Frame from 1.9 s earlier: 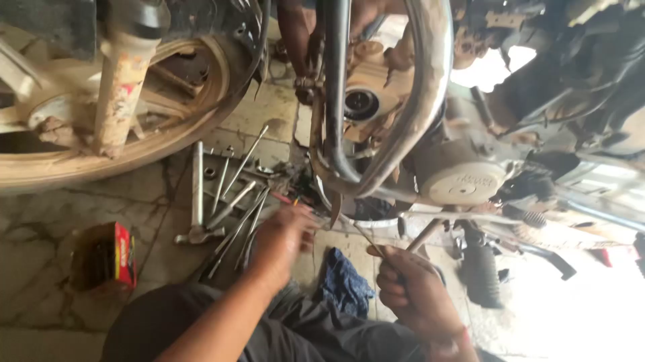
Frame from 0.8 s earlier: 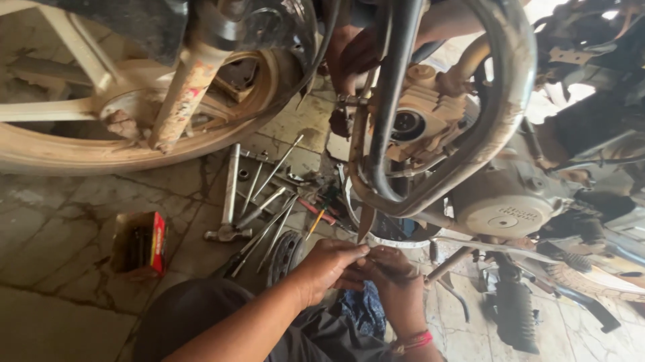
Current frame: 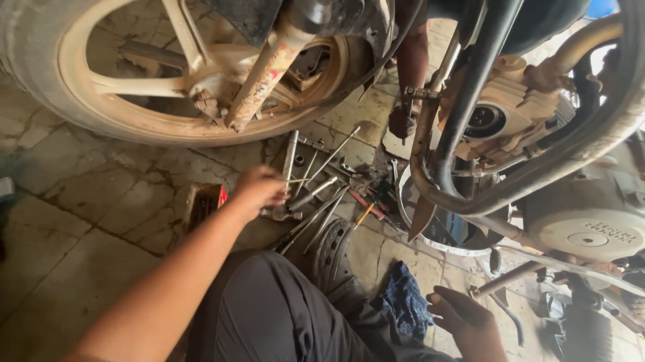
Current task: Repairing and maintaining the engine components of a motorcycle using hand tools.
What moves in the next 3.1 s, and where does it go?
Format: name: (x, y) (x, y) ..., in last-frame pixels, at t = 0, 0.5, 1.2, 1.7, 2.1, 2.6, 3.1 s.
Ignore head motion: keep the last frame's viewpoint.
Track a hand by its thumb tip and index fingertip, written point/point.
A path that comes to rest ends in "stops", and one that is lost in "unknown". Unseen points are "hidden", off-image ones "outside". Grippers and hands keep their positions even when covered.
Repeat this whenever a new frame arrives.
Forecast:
thin metal rod: (293, 181) hidden hidden (364, 253) hidden hidden hidden
left hand: (285, 184)/(282, 181) (281, 200)/(278, 196) (330, 198)/(326, 193) (360, 232)/(358, 237) (335, 202)/(327, 204) (290, 190)/(288, 183) (308, 200)/(301, 192)
right hand: (438, 303)/(436, 293) (424, 307)/(424, 299) (416, 304)/(423, 297) (375, 276)/(374, 269) (371, 267)/(363, 273) (329, 104)/(314, 123) (403, 290)/(401, 286)

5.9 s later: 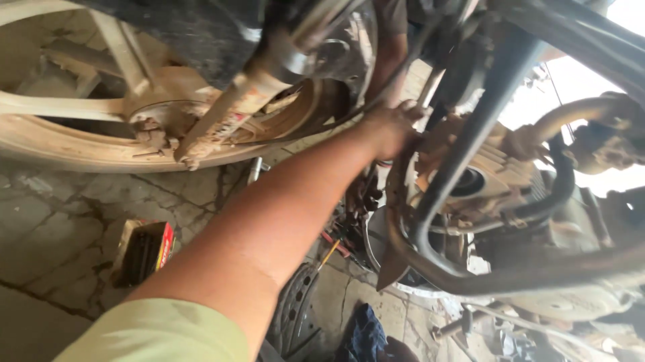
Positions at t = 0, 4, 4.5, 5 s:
left hand: (410, 143)/(421, 140) (389, 172)/(403, 152) (366, 160)/(399, 152) (387, 163)/(389, 152)

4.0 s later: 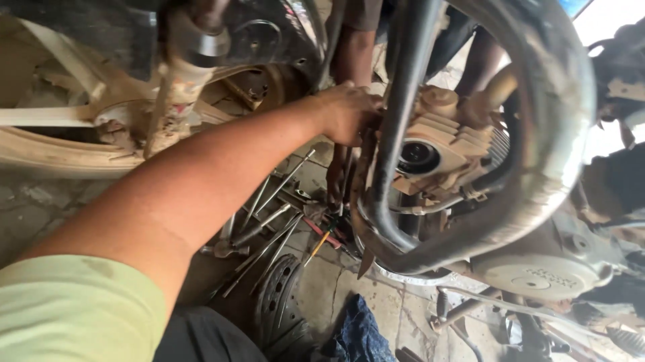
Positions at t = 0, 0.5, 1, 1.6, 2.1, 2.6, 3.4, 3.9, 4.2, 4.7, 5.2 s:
blue cloth rag: (360, 332) (360, 332) (360, 332) (360, 332) (372, 346) outside outside outside outside outside outside
left hand: (371, 150)/(387, 130) (346, 140)/(380, 129) (372, 142)/(374, 132) (331, 171)/(327, 138) (335, 303)/(347, 283) outside outside/(387, 317) (383, 347)/(397, 334) (359, 344)/(391, 351) outside outside

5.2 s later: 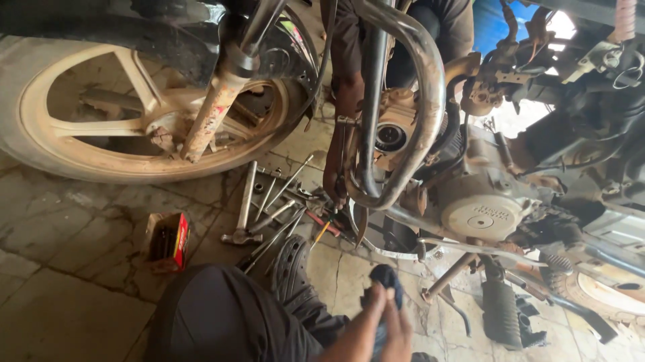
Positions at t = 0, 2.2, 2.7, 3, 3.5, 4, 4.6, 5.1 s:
left hand: (372, 284)/(393, 294) (319, 201)/(321, 203) (310, 208)/(312, 209) (309, 208)/(309, 208) (310, 208)/(312, 210) (320, 213)/(321, 213) (332, 241)/(324, 239) (255, 187)/(252, 189)

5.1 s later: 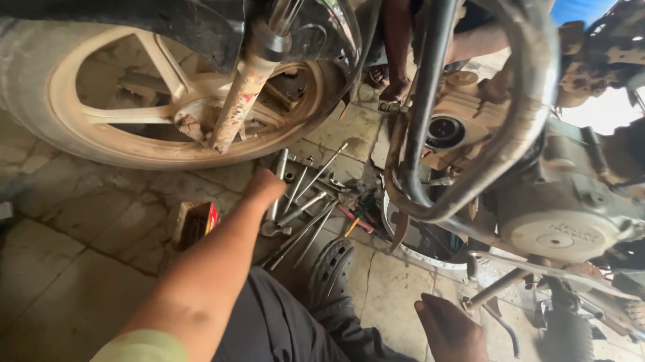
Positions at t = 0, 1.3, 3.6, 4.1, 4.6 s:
long T-handle socket wrench: (302, 233) hidden (433, 254) stops
left hand: (281, 185)/(278, 186) (310, 231)/(310, 231) (438, 252)/(445, 230) (442, 224)/(447, 231) (442, 217)/(449, 215)
right hand: (419, 310)/(426, 300) (405, 305)/(412, 296) unknown

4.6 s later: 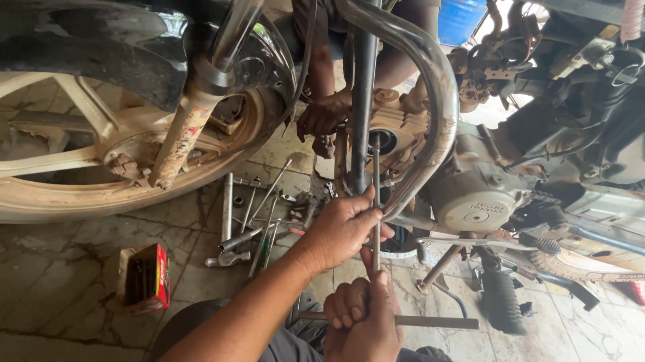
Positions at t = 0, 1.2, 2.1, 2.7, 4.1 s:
long T-handle socket wrench: (377, 241) (384, 233) (382, 222) (381, 216) (370, 216)
left hand: (380, 210)/(386, 208) (390, 320)/(386, 301) (407, 287)/(387, 286) (404, 266)/(390, 212) (364, 291)/(362, 270)
right hand: (387, 277)/(363, 251) (530, 269)/(475, 277) (349, 286)/(369, 169) (415, 316)/(383, 298) (405, 267)/(370, 248)

